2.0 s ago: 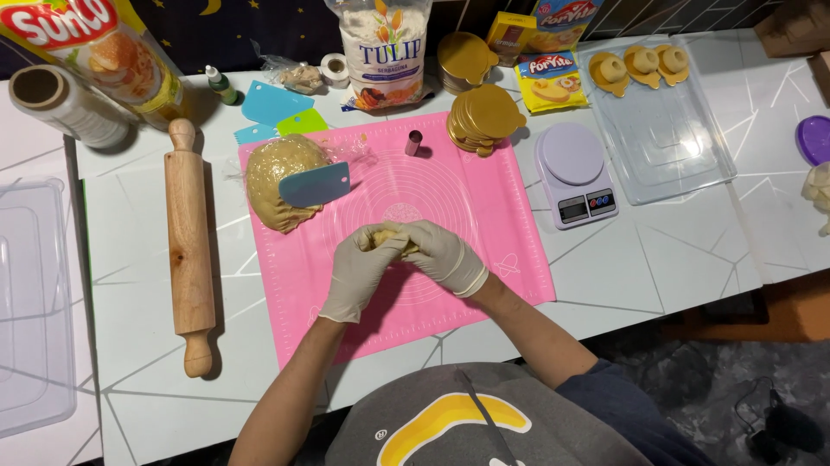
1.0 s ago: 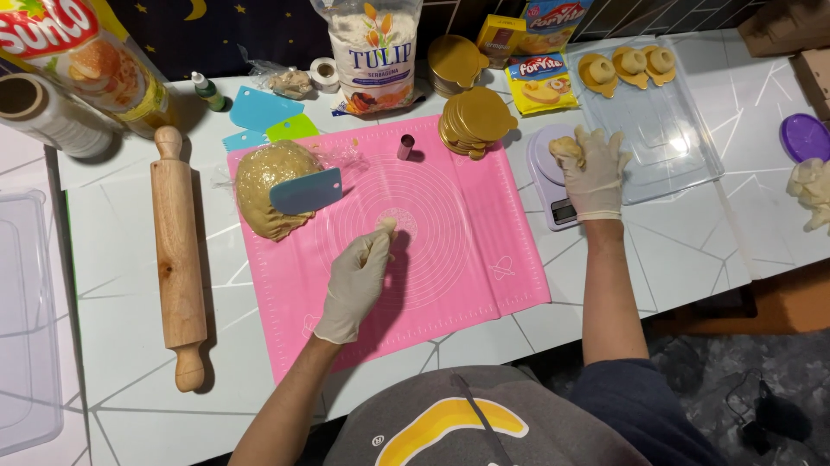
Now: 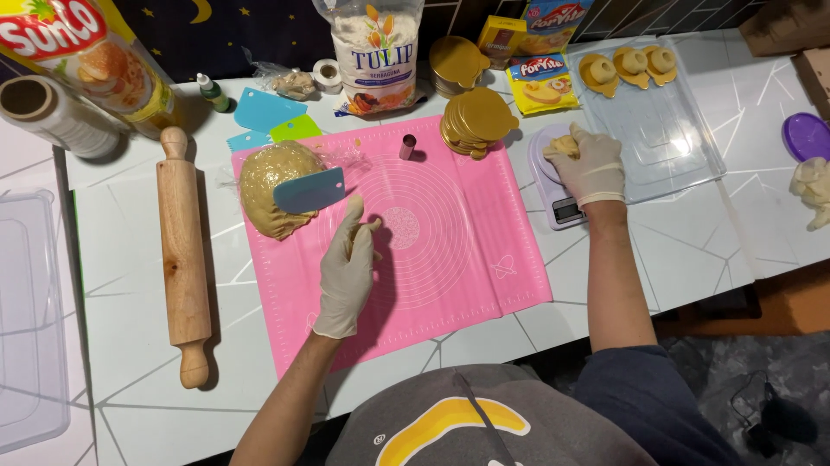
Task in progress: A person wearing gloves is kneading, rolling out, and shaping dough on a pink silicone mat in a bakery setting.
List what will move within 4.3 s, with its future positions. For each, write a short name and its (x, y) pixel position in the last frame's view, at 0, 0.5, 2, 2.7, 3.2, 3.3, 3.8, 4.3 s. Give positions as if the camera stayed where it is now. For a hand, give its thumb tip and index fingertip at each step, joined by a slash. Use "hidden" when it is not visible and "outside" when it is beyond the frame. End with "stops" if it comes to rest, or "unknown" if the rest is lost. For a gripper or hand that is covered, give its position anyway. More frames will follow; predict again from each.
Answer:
small piece of dough: (563, 148) (433, 225) (479, 246) (566, 150) stops
left hand: (366, 226)/(357, 199) (415, 253)/(397, 216) (378, 228)/(379, 230) (339, 222)/(319, 196) (340, 224)/(325, 211) (338, 224)/(324, 214) (299, 233)/(284, 220) (288, 227)/(275, 234)
right hand: (546, 152)/(574, 126) (444, 219)/(448, 208) (479, 230)/(479, 262) (557, 160)/(584, 130) (426, 262)/(420, 255) (431, 260)/(424, 254) (482, 214)/(475, 204) (546, 155)/(576, 137)

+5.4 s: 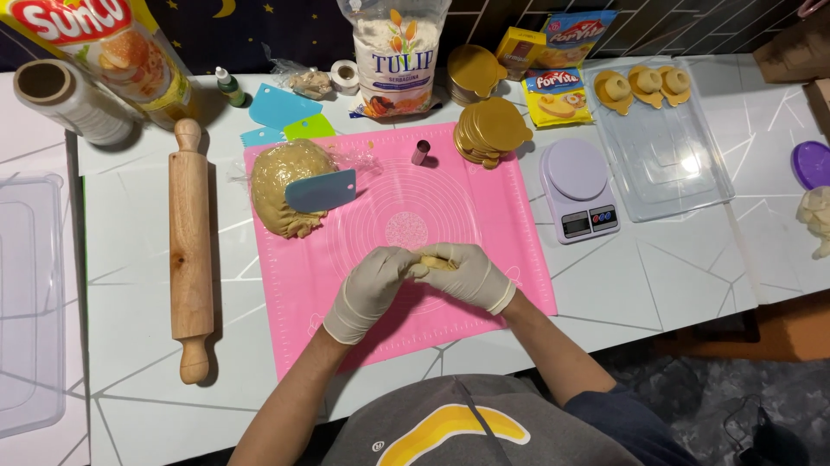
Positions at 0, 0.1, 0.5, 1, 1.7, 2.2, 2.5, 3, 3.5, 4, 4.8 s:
small piece of dough: (434, 263) (432, 266) (450, 275) (582, 160) (588, 167) (588, 167) (588, 167) (576, 166) (449, 225) (414, 243) (403, 253)
left hand: (418, 261)/(422, 256) (416, 264)/(420, 261) (362, 235)/(360, 226) (306, 214)/(298, 222) (404, 255)/(398, 206) (405, 277)/(413, 218) (388, 267)/(399, 218) (300, 222)/(320, 232) (388, 232)/(384, 228) (408, 254)/(406, 249) (382, 247)/(377, 226)
right hand: (412, 272)/(410, 256) (420, 276)/(414, 268) (442, 265)/(435, 275) (560, 172)/(586, 146) (393, 259)/(401, 277) (414, 259)/(406, 266) (397, 263)/(399, 264) (559, 159)/(587, 146) (436, 237)/(459, 174) (412, 248)/(413, 224) (411, 262)/(399, 235)

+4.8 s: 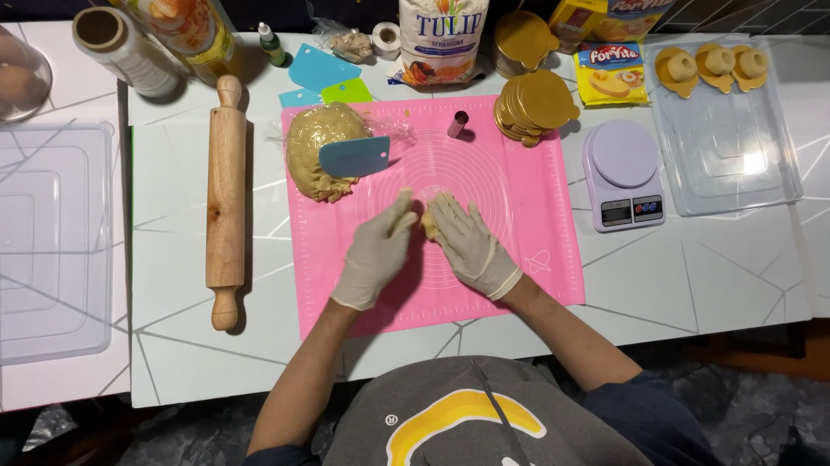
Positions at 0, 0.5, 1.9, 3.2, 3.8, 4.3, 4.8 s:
small piece of dough: (432, 224) (432, 225) hidden (453, 215) stops
wooden rolling pin: (227, 199) (225, 201) (436, 219) (433, 212) (431, 234) (432, 251) (428, 218)
left hand: (410, 218)/(407, 196) (262, 216)/(202, 210) (439, 240)/(425, 206) (411, 190)/(396, 204) (418, 222)/(406, 223) (424, 245)/(413, 240) (419, 199)/(408, 205)
right hand: (437, 236)/(428, 208) (422, 248)/(427, 199) (477, 180)/(475, 178) (472, 173)/(475, 182) (472, 204)/(469, 205) (472, 228)/(469, 213) (457, 179)/(463, 177)

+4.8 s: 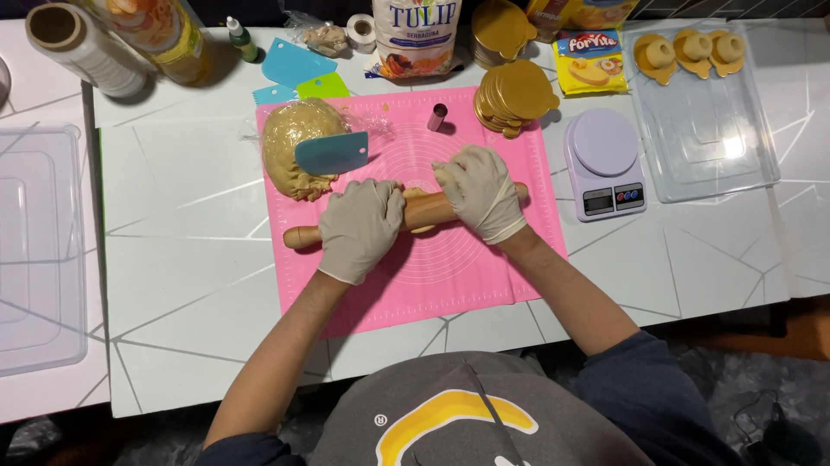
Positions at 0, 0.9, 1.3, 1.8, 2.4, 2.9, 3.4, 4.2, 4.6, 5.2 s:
wooden rolling pin: (409, 214) (416, 274) (421, 274) (400, 192) (401, 198) (403, 205) (400, 194) (408, 227) (414, 262) (402, 207)
left hand: (398, 194)/(388, 201) (415, 202)/(400, 200) (400, 315)/(382, 262) (370, 183)/(365, 166) (377, 190)/(366, 185) (388, 215)/(379, 180) (391, 188)/(378, 150) (396, 241)/(392, 207) (403, 288)/(405, 265) (391, 188)/(383, 141)
right hand: (436, 173)/(443, 170) (442, 285)/(446, 248) (446, 287)/(453, 240) (437, 147)/(440, 155) (443, 166)/(450, 170) (443, 198)/(442, 172) (433, 158)/(431, 143) (449, 215)/(452, 190) (462, 266)/(466, 241) (441, 164)/(442, 148)

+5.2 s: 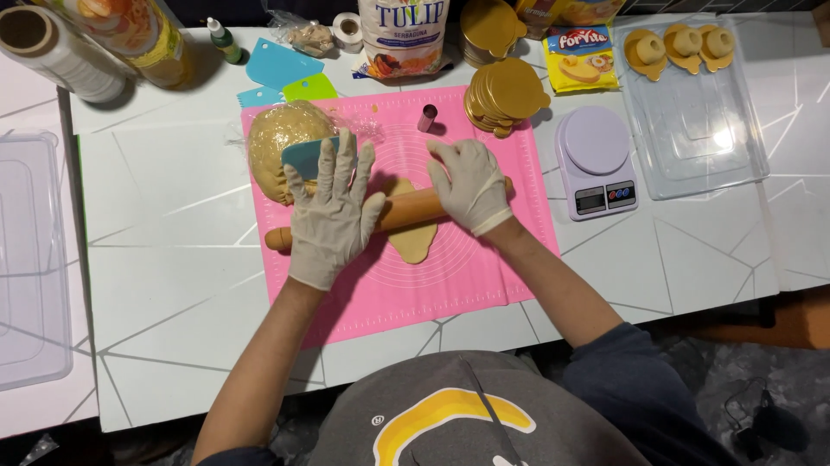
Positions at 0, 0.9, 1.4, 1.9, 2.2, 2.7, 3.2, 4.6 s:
wooden rolling pin: (393, 214) (391, 237) (389, 225) (399, 290) (396, 278) (390, 218) (397, 240) (387, 201)
left hand: (381, 195)/(371, 148) (388, 247)/(376, 199) (375, 218)/(362, 176) (393, 316)/(377, 278) (369, 296)/(358, 258) (364, 208)/(355, 164) (378, 258)/(370, 210) (380, 206)/(359, 158)
right hand: (432, 168)/(432, 151) (434, 222)/(435, 194) (427, 179)/(424, 158) (446, 295)/(457, 271) (448, 282)/(450, 246) (446, 177)/(440, 166) (449, 243)/(448, 206) (432, 178)/(430, 160)

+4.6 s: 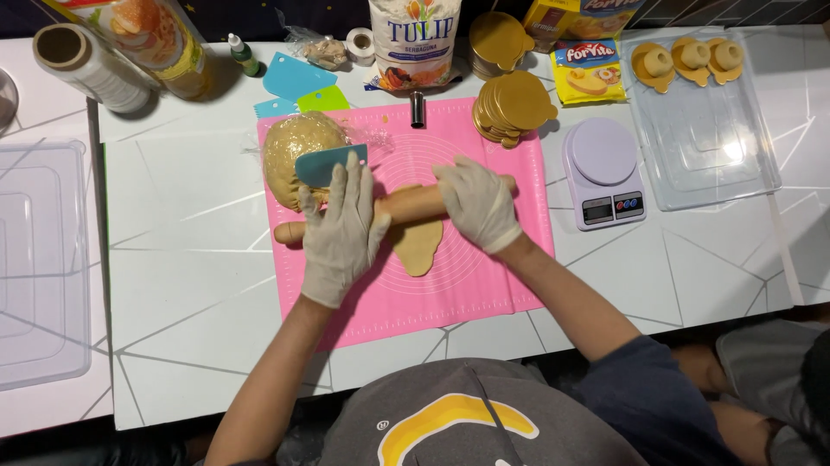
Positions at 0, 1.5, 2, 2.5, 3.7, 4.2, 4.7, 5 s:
small piece of dough: (416, 241) (416, 241) (421, 228) (417, 221) (417, 235) stops
wooden rolling pin: (397, 208) (398, 219) (402, 229) (404, 260) (418, 302) (312, 192) (208, 194) (207, 202)
left hand: (390, 214)/(370, 167) (418, 219)/(399, 180) (414, 175)/(412, 176) (410, 173)/(397, 170) (421, 322)/(405, 278) (328, 243)/(277, 218) (242, 197)/(193, 202) (240, 181)/(193, 162)
right hand: (440, 187)/(440, 169) (440, 217)/(438, 185) (438, 236)/(441, 204) (441, 271)/(436, 247) (457, 317)/(461, 284) (460, 248)/(458, 228) (407, 194)/(406, 171) (398, 201)/(404, 191)

